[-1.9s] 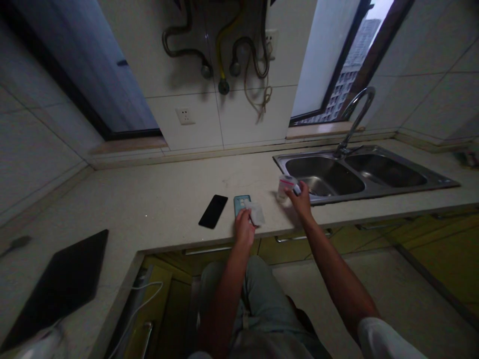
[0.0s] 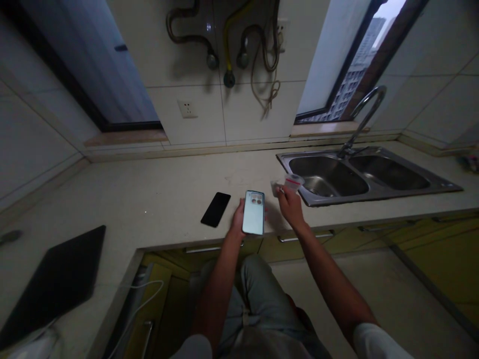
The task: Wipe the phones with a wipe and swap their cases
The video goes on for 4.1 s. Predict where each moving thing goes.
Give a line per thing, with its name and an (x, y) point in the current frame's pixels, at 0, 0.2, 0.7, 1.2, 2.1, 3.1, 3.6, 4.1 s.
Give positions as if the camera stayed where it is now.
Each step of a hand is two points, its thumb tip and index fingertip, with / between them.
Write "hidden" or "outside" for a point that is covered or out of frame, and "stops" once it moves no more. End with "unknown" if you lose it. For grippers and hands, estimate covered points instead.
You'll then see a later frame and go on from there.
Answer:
white wet wipe: (278, 187) (255, 197) (250, 216) (257, 224) (250, 207) (258, 192) (252, 195) (245, 207)
right hand: (276, 190)/(272, 194) (256, 197)/(250, 191) (243, 241)/(239, 224) (250, 248)/(250, 228) (255, 223)/(246, 211) (261, 192)/(257, 188) (246, 202)/(239, 195) (242, 204)/(237, 201)

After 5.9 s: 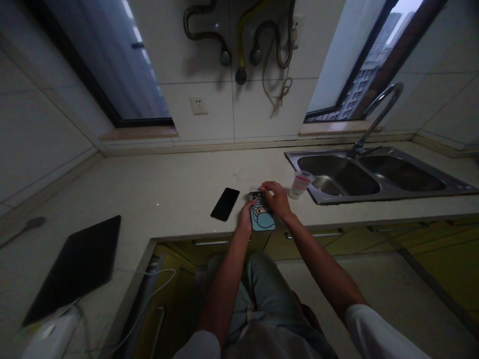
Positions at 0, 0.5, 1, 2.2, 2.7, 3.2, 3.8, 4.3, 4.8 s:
light blue cartoon phone case: (260, 211) (258, 209) (258, 207) (258, 208) (260, 207) (261, 209) (260, 208) (259, 202) (264, 200)
white wet wipe: (264, 192) (256, 196) (260, 219) (265, 199) (265, 218) (277, 224) (261, 230) (287, 226) (290, 217)
left hand: (256, 199)/(260, 194) (242, 197)/(261, 192) (245, 197)/(263, 194) (248, 197)/(259, 190) (246, 196)/(262, 193) (246, 196)/(261, 194) (246, 196)/(259, 192) (254, 186)/(254, 183) (273, 200)/(261, 188)
right hand: (262, 188)/(259, 189) (253, 213)/(246, 209) (267, 237)/(259, 235) (244, 215)/(243, 199) (262, 243)/(253, 228) (279, 230)/(275, 220) (266, 234)/(259, 230) (290, 224)/(288, 221) (295, 215)/(294, 213)

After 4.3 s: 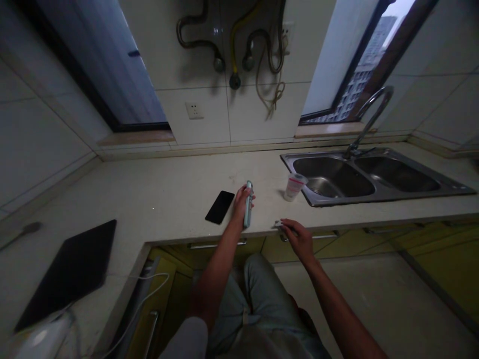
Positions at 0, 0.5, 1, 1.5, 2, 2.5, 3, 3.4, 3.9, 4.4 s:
white smartphone with black screen: (219, 207) (219, 207) (224, 203) (224, 206) (244, 204) (243, 200) (241, 202) (242, 205) (247, 208) (246, 213)
white wet wipe: (281, 229) (284, 220) (291, 218) (291, 215) (283, 181) (235, 208) (231, 212) (249, 215) (249, 190) hidden
left hand: (248, 189)/(248, 186) (268, 202)/(256, 190) (232, 207)/(219, 197) (235, 205)/(224, 199) (243, 199)/(251, 197) (226, 191)/(250, 193) (226, 192)/(249, 196) (230, 192)/(250, 194) (236, 192)/(255, 195) (229, 194)/(257, 206)
right hand: (284, 227)/(282, 223) (289, 217)/(289, 216) (297, 212)/(297, 214) (298, 209)/(294, 209) (283, 176)/(279, 173) (233, 219)/(231, 202) (226, 228)/(225, 209) (255, 223)/(243, 215) (248, 193)/(246, 186) (229, 191)/(235, 193)

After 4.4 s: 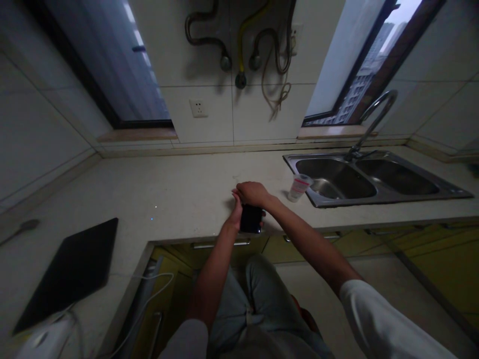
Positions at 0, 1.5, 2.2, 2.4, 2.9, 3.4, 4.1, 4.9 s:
white smartphone with black screen: (251, 213) (244, 201) (262, 225) (261, 225) (250, 213) (246, 216) (242, 212) (267, 208)
white wet wipe: hidden (244, 214) (250, 201) (248, 201) (251, 235) (261, 231) (277, 204) (283, 207)
left hand: (233, 194)/(262, 206) (233, 191)/(247, 191) (254, 200)/(268, 201) (249, 199)/(268, 201) (233, 200)/(254, 199) (229, 204)/(247, 199) (223, 198)/(240, 197) unknown
right hand: (234, 191)/(240, 192) (245, 221)/(236, 209) (253, 202)/(245, 194) (250, 202)/(243, 194) (253, 242)/(242, 228) (266, 234)/(256, 222) (275, 207)/(273, 201) (268, 214)/(265, 209)

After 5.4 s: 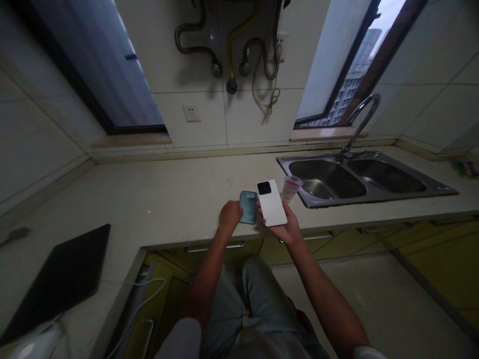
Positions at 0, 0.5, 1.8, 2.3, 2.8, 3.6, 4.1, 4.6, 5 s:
light blue cartoon phone case: (248, 207) (244, 211) (236, 209) (238, 213) (233, 214) (251, 201) (251, 204) (238, 207) (232, 205)
white smartphone with black screen: (272, 202) (256, 204) (243, 211) (241, 210) (235, 212) (251, 200) (250, 203) (237, 205) (232, 204)
left hand: (240, 208)/(237, 206) (243, 212)/(243, 206) (224, 203)/(247, 203) (228, 202)/(247, 206) (234, 205)/(240, 205) (254, 209)/(251, 204) (251, 209)/(248, 205) (248, 211)/(231, 200) (240, 208)/(225, 197)
right hand: (282, 200)/(262, 199) (251, 208)/(256, 197) (242, 218)/(248, 216) (236, 213)/(246, 210) (233, 213)/(235, 202) (256, 210)/(256, 211) (255, 216)/(258, 220) (240, 221)/(246, 223) (241, 221)/(241, 221)

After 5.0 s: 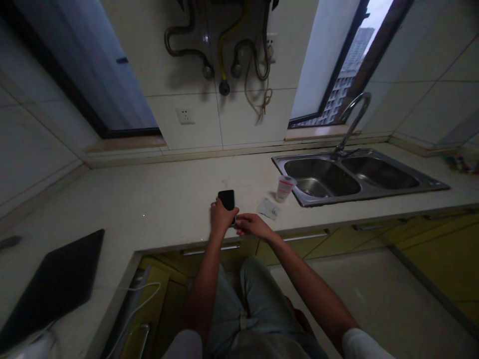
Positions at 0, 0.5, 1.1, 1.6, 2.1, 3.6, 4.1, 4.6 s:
left hand: (235, 209)/(221, 198) (230, 210)/(212, 200) (230, 211)/(216, 201) (219, 213)/(216, 207) (208, 226)/(209, 222) (222, 215)/(213, 207) stops
right hand: (236, 223)/(236, 222) (267, 209)/(265, 204) (262, 214)/(261, 206) (271, 213)/(269, 207) (287, 224)/(283, 221) (280, 215)/(282, 215) (277, 214)/(284, 216) (270, 211)/(272, 203)

